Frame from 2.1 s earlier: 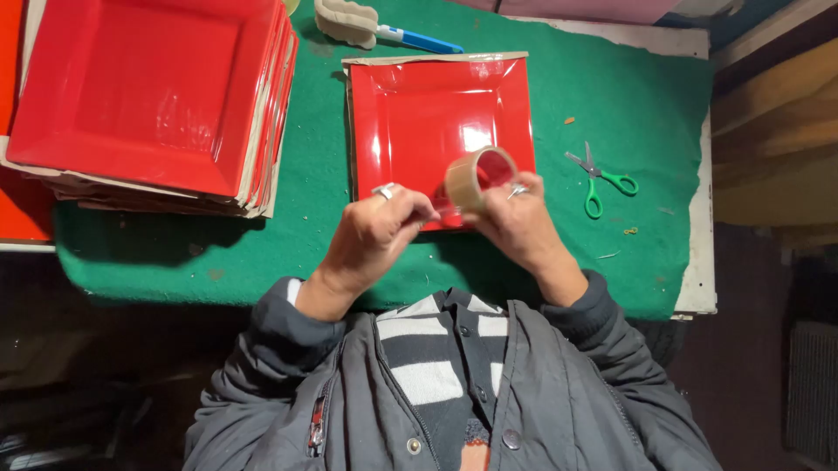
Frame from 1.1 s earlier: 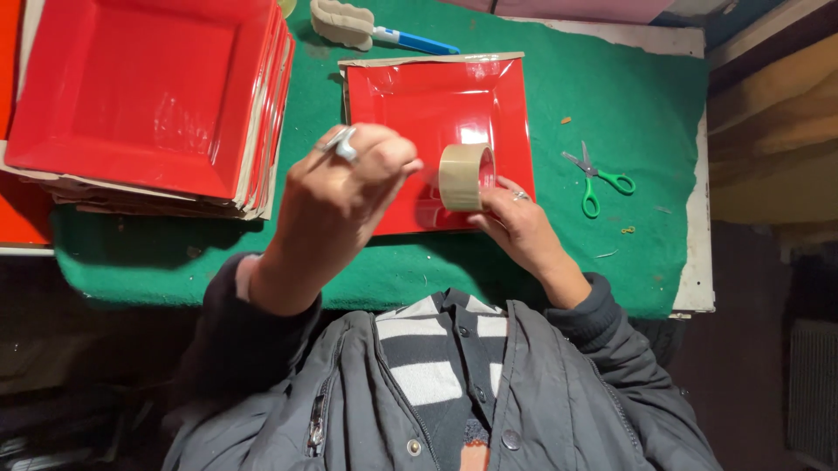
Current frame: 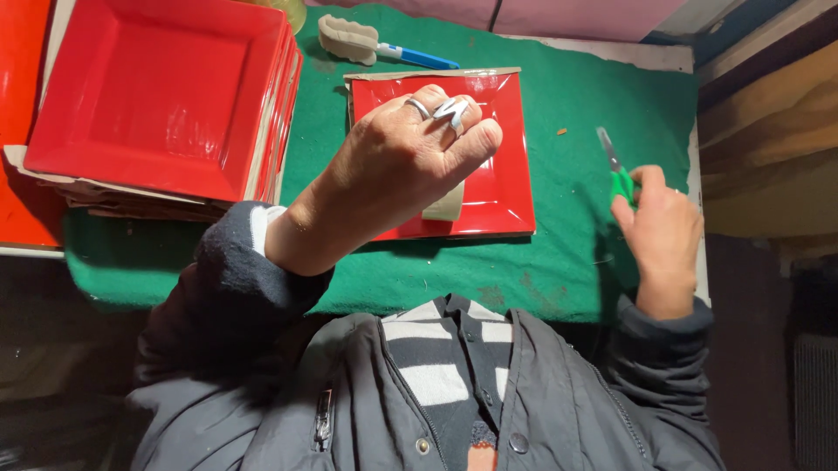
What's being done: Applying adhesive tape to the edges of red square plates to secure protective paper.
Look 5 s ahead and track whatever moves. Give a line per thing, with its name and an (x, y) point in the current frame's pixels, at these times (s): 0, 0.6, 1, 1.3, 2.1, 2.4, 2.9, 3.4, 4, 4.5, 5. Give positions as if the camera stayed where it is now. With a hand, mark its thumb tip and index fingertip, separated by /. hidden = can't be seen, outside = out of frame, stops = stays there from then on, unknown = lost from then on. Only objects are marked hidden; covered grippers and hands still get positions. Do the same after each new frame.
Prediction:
roll of clear adhesive tape: (445, 201) (445, 201) (431, 192) (442, 191) (435, 155) stops
green-handled scissors: (618, 173) (504, 186) (481, 205) (505, 200) (569, 195) (564, 197) stops
strip of clear tape: hidden hidden (403, 153) (384, 146) (402, 158) (425, 168) (458, 204) (463, 207) (494, 204) (430, 255) (419, 251)
left hand: (470, 140)/(481, 128) (445, 146)/(451, 128) (380, 142)/(361, 138) (340, 134)/(317, 137) (373, 184)/(362, 160) (402, 201)/(393, 178) (421, 217)/(415, 194) (424, 220)/(426, 203) (403, 233)/(359, 167) (381, 225)/(391, 203) (385, 214)/(389, 199)
right hand: (626, 198)/(645, 181) (523, 209)/(527, 185) (498, 236)/(499, 194) (499, 249)/(515, 199) (570, 222)/(602, 186) (563, 229)/(568, 221) (486, 213)/(509, 137) (492, 200)/(515, 149) (504, 195)/(535, 158) (460, 238)/(451, 198) (438, 248)/(413, 213)

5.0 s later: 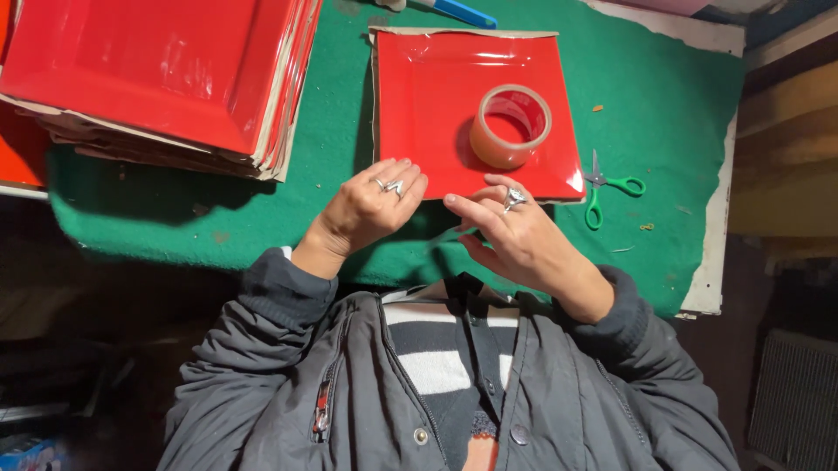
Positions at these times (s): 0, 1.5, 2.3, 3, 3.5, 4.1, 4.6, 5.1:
roll of clear adhesive tape: (511, 126) (511, 126) (511, 126) (511, 126) (511, 126) (514, 64) (499, 161) (481, 176)
strip of clear tape: (448, 238) (436, 191) (432, 179) hidden hidden hidden hidden hidden
left hand: (410, 192)/(418, 176) (423, 181)/(422, 166) (416, 203)/(424, 193) (418, 214)/(422, 204) (417, 213)/(424, 187) (418, 228)/(426, 192) (444, 230)/(417, 147) (432, 217)/(420, 163)
right hand: (466, 236)/(449, 197) (451, 195)/(430, 167) (430, 209)/(420, 145) (447, 179)/(443, 108) (445, 227)/(435, 197) (525, 126)/(528, 67) (509, 181)/(511, 170) (505, 213)/(511, 198)

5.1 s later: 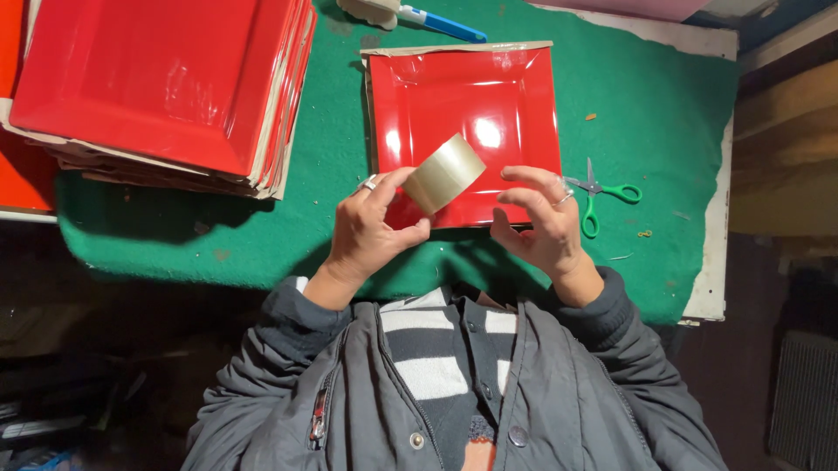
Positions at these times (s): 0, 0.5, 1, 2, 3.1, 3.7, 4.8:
roll of clear adhesive tape: (444, 174) (449, 186) (447, 185) (445, 187) (445, 193) stops
left hand: (424, 220)/(410, 167) (438, 228)/(433, 184) (439, 228)/(430, 179) (439, 231)/(433, 188) (450, 239)/(449, 167) (450, 235)/(453, 173) (449, 236)/(452, 175)
right hand: (497, 213)/(500, 198) (468, 203)/(482, 178) (482, 198)/(479, 184) (476, 196)/(482, 177) (479, 208)/(495, 178) (477, 211)/(486, 183) (476, 216)/(492, 190)

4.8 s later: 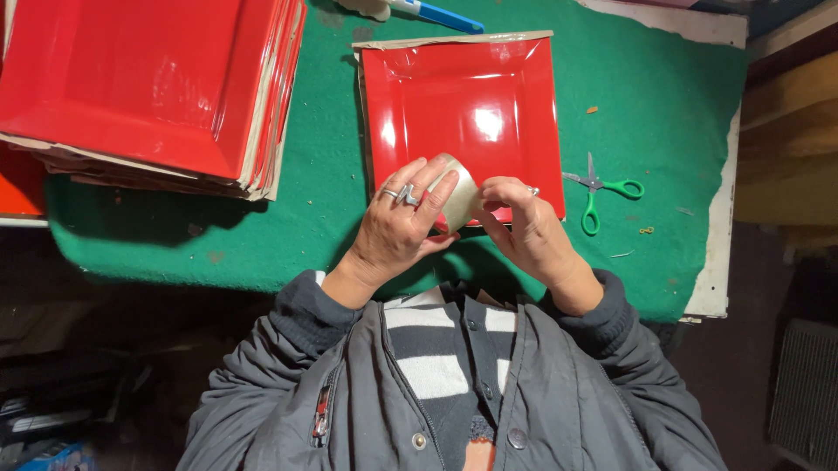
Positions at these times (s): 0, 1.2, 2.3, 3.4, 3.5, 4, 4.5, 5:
roll of clear adhesive tape: (449, 194) (451, 194) (450, 193) (447, 193) (447, 193) (447, 190) (454, 211) (451, 273)
left hand: (451, 234)/(454, 172) (451, 234)/(456, 173) (450, 233)/(456, 172) (454, 226)/(454, 163) (448, 232)/(454, 164) (449, 231)/(451, 157) (446, 246)/(470, 177) (452, 278)/(455, 247)
right hand: (478, 214)/(495, 188) (476, 216)/(489, 197) (485, 201)/(482, 193) (463, 222)/(480, 206) (464, 214)/(478, 209) (466, 227)/(482, 226) (479, 236)/(521, 258) (488, 256)/(529, 262)

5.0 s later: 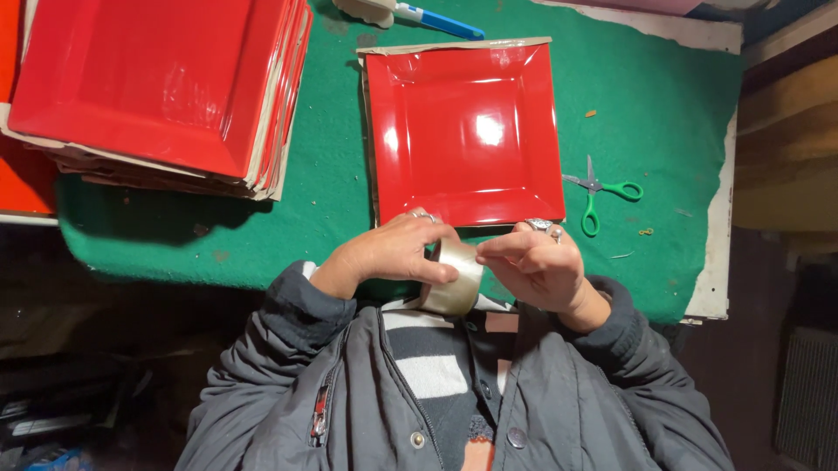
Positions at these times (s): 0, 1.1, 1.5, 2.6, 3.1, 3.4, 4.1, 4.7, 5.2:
roll of clear adhesive tape: (449, 275) (453, 267) (458, 267) (463, 267) (458, 269) (457, 266) (472, 266) stops
green-handled scissors: (596, 188) (596, 188) (596, 188) (600, 227) (512, 268) (513, 266) (532, 268) (529, 261) (591, 209)
short strip of clear tape: hidden hidden hidden hidden hidden (468, 227) (478, 171) (477, 172) (475, 178)
left hand: (450, 280)/(454, 249) (456, 282)/(465, 234) (463, 246)/(462, 238) (469, 235)/(466, 229) (467, 234)/(463, 227) (456, 222)/(459, 219) (461, 272)/(464, 178) (452, 270)/(468, 178) (448, 272)/(466, 179)
right hand: (485, 257)/(525, 262) (486, 252)/(506, 249) (487, 241)/(507, 228) (615, 236)/(630, 210) (533, 293)/(530, 260) (532, 288)/(523, 259) (558, 301)/(545, 259) (552, 302)/(539, 255) (597, 231)/(608, 214)

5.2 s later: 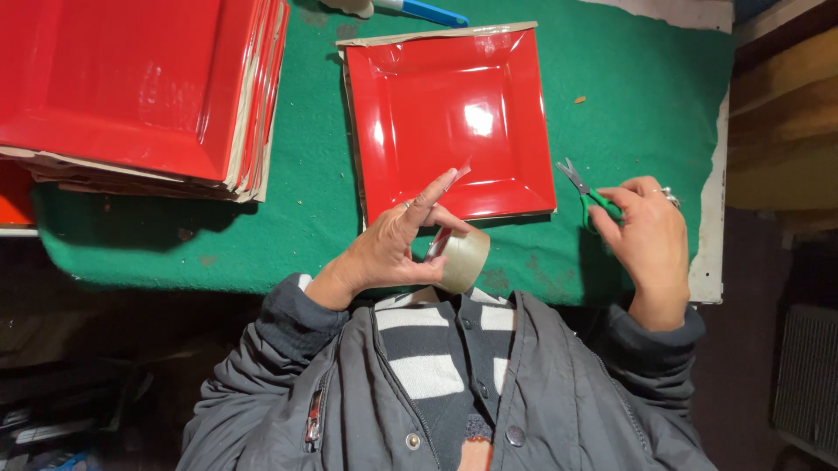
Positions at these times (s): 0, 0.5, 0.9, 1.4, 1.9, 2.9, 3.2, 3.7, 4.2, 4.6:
roll of clear adhesive tape: (458, 258) (458, 258) (458, 258) (459, 254) (452, 259) (631, 140) (641, 125) (650, 120) stops
short strip of clear tape: (463, 165) (456, 164) (456, 167) (452, 162) (456, 179) (432, 156) (466, 192) (500, 206) (548, 167) (540, 194)
left hand: (440, 262)/(454, 166) (446, 263)/(449, 166) (445, 264)/(449, 169) (449, 266)/(444, 166) (449, 265)/(448, 174) (435, 252)/(430, 163) (440, 259)/(457, 192) (470, 265)/(478, 178) (472, 203)/(483, 182) (463, 195)/(473, 178)
right hand: (593, 214)/(604, 196) (488, 246)/(484, 241) (489, 242)/(484, 241) (484, 248)/(485, 238) (494, 258)/(478, 238) (665, 136)/(664, 128) (628, 142)/(645, 118) (524, 220)/(525, 215) (533, 213)/(546, 174) (534, 205)/(554, 188)

